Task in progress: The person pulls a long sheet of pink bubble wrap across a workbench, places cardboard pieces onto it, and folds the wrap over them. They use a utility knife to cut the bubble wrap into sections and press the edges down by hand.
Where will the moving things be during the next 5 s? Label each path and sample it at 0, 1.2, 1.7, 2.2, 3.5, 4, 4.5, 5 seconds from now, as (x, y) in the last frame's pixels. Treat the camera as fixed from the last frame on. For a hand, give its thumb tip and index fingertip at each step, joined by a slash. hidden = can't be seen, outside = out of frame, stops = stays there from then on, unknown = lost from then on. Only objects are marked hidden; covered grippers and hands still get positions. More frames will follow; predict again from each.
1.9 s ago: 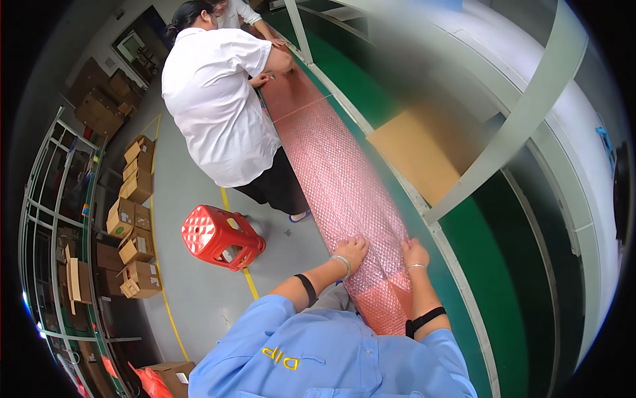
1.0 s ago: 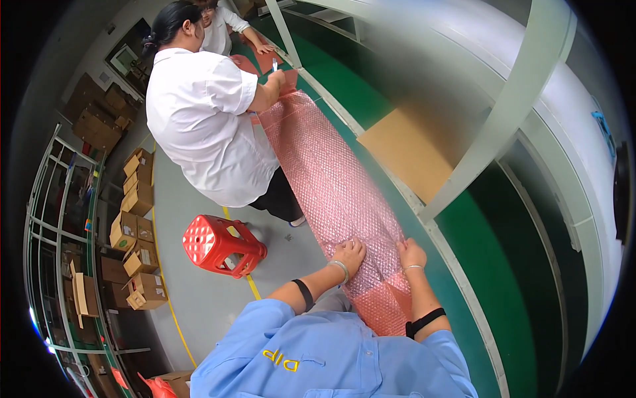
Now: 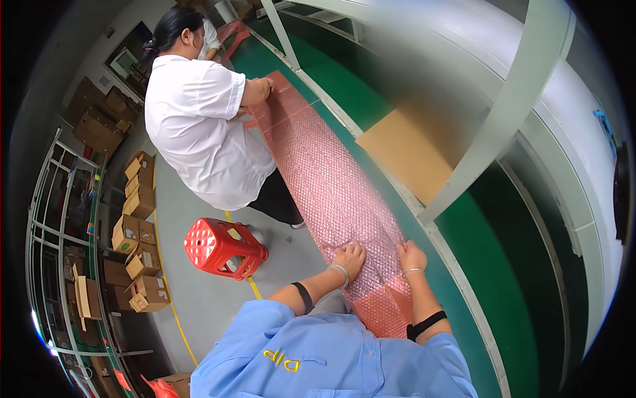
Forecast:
long pink bubble wrap sheet: (341, 201) (363, 238) (370, 243) (372, 239) (416, 339) (400, 362) (401, 361) (404, 331)
flat brown cardboard sheet: (390, 311) (390, 311) (390, 311) (390, 311) (390, 311) (390, 311) (409, 325) (423, 358)
left hand: (357, 262)/(361, 246) (354, 261)/(361, 244) (354, 261)/(360, 243) (358, 264)/(365, 246) (376, 335)/(394, 326) (399, 347)/(420, 343) (402, 355)/(414, 353) (419, 340)/(435, 329)
right hand: (398, 246)/(406, 249) (420, 283)/(428, 282) (426, 285)/(430, 285) (427, 277)/(432, 277) (446, 330)/(451, 327) (408, 376)/(411, 367) (440, 351)/(455, 343) (441, 375)/(445, 372)

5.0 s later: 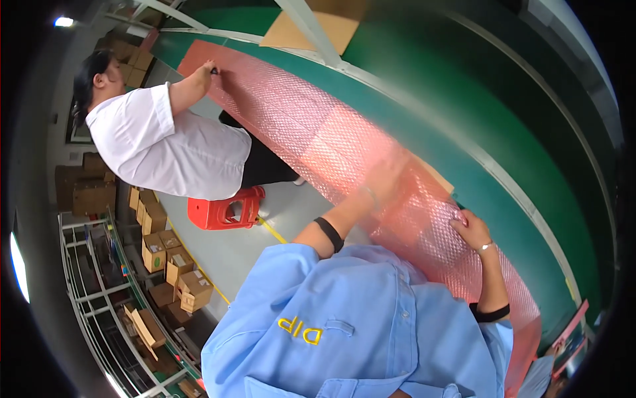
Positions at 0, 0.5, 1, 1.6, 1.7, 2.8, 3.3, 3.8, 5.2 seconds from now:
long pink bubble wrap sheet: (373, 174) (377, 169) (377, 171) (381, 173) (381, 173) (387, 171) (401, 186) (411, 197) (446, 227)
left hand: (395, 179)/(406, 159) (379, 197)/(381, 173) (376, 200)/(378, 176) (386, 209)/(388, 188) (386, 210)/(388, 189) (346, 192)/(346, 165) (388, 247)/(401, 232) (382, 237)/(394, 217) (430, 264)/(442, 245)
right hand: (452, 223)/(457, 219) (459, 217)/(465, 215) (459, 213)/(464, 211) (459, 211)/(465, 211) (459, 211)/(465, 210) (460, 212)/(467, 212) (461, 213)/(467, 213) (476, 217)/(484, 213) (514, 263)/(518, 265)

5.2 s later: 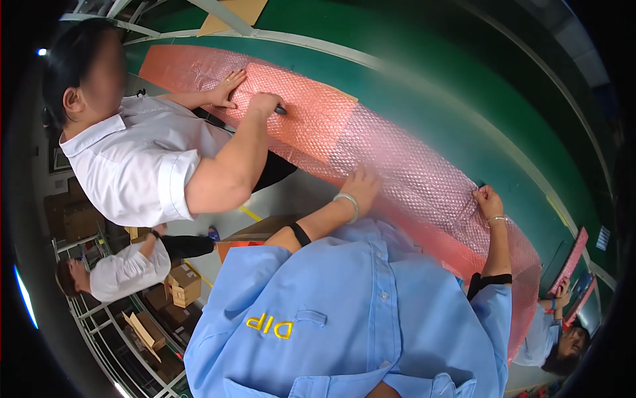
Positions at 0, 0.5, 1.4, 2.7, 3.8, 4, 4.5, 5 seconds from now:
long pink bubble wrap sheet: (383, 159) (399, 165) (455, 206) (428, 178) (447, 190) (431, 179) (422, 166) (425, 165)
left hand: (371, 196)/(379, 175) (388, 205)/(398, 189) (400, 185)/(401, 173) (413, 220)/(427, 197) (405, 221)/(415, 201) (404, 212)/(411, 193) (413, 219)/(422, 199) (415, 223)/(424, 200)
right hand: (475, 193)/(480, 196) (478, 195)/(484, 196) (522, 242)/(523, 240) (521, 220)/(524, 219) (512, 196)/(511, 196) (511, 198)/(512, 198) (511, 181)/(514, 182) (510, 172)/(512, 173)

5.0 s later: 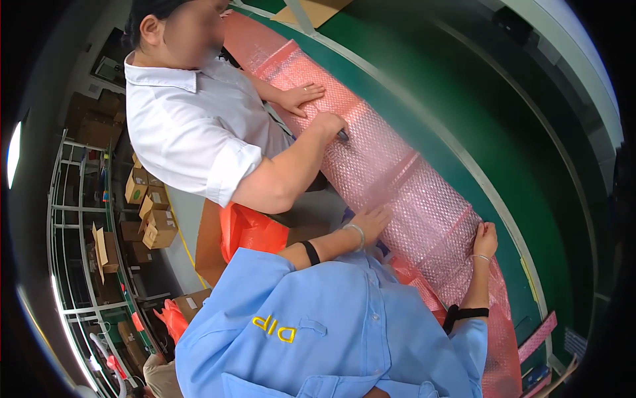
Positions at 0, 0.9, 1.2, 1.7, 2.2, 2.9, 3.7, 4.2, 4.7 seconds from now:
long pink bubble wrap sheet: (402, 189) (410, 206) (417, 219) (423, 231) (437, 265) (433, 238) (408, 217) (391, 184) (389, 177)
left hand: (375, 232)/(390, 217) (384, 244)/(400, 230) (375, 236)/(393, 222) (382, 214)/(399, 201) (392, 221)/(411, 210) (386, 216)/(405, 207) (385, 222)/(400, 209) stops
right hand: (481, 224)/(484, 226) (477, 265)/(487, 261) (476, 269)/(479, 267) (461, 230)/(462, 225) (443, 354)/(446, 352) (482, 327)/(488, 323) (498, 302)/(507, 293) (448, 249)/(458, 241) (455, 243)/(460, 241)

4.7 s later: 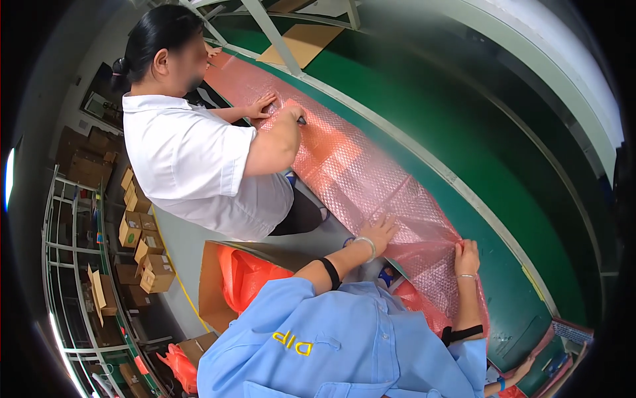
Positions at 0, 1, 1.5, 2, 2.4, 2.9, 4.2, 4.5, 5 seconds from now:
long pink bubble wrap sheet: (383, 194) (389, 202) (393, 201) (399, 213) (400, 215) (395, 214) (400, 217) (397, 223) (408, 247)
left hand: (384, 240)/(396, 225) (381, 253)/(394, 240) (381, 260)/(395, 247) (386, 277)/(403, 265) (393, 277)/(408, 264) (394, 276)/(404, 263) (388, 244)/(395, 225) (383, 250)/(395, 233) (380, 237)/(387, 231)
right hand: (457, 246)/(461, 244) (458, 241)/(463, 235) (458, 241)/(462, 236) (465, 242)/(468, 239) (469, 269)/(476, 262) (471, 268)/(478, 263) (476, 293)/(478, 290) (445, 319)/(441, 323) (462, 322)/(462, 319)

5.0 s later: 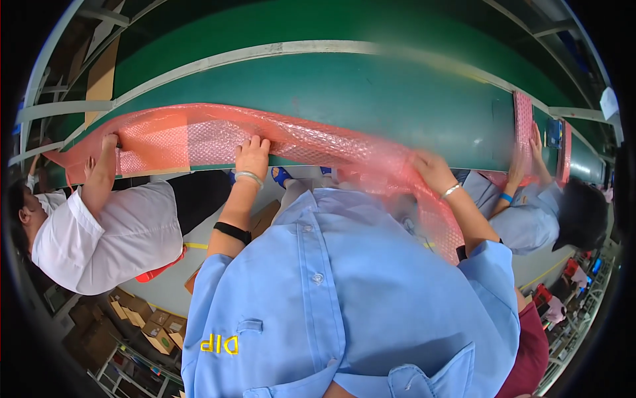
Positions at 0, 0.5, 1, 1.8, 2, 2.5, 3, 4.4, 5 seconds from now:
long pink bubble wrap sheet: (288, 139) (267, 157) (262, 154) (211, 147) (208, 151) (216, 150) (270, 125) (231, 124) (239, 120)
left hand: (263, 154)/(263, 143) (233, 168)/(235, 164) (235, 166)/(238, 162) (242, 164)/(241, 158) (240, 167)/(240, 160) (245, 167)/(243, 157) (236, 163)/(233, 152) (240, 153)/(234, 137) (260, 165)/(255, 142)
right hand: (410, 159)/(409, 156) (395, 190)/(392, 200) (388, 210)/(380, 208) (371, 196)/(363, 194) (370, 198)/(362, 194) (381, 159)/(379, 160) (366, 87)/(369, 83) (352, 77)/(355, 75) (351, 77)/(356, 75)

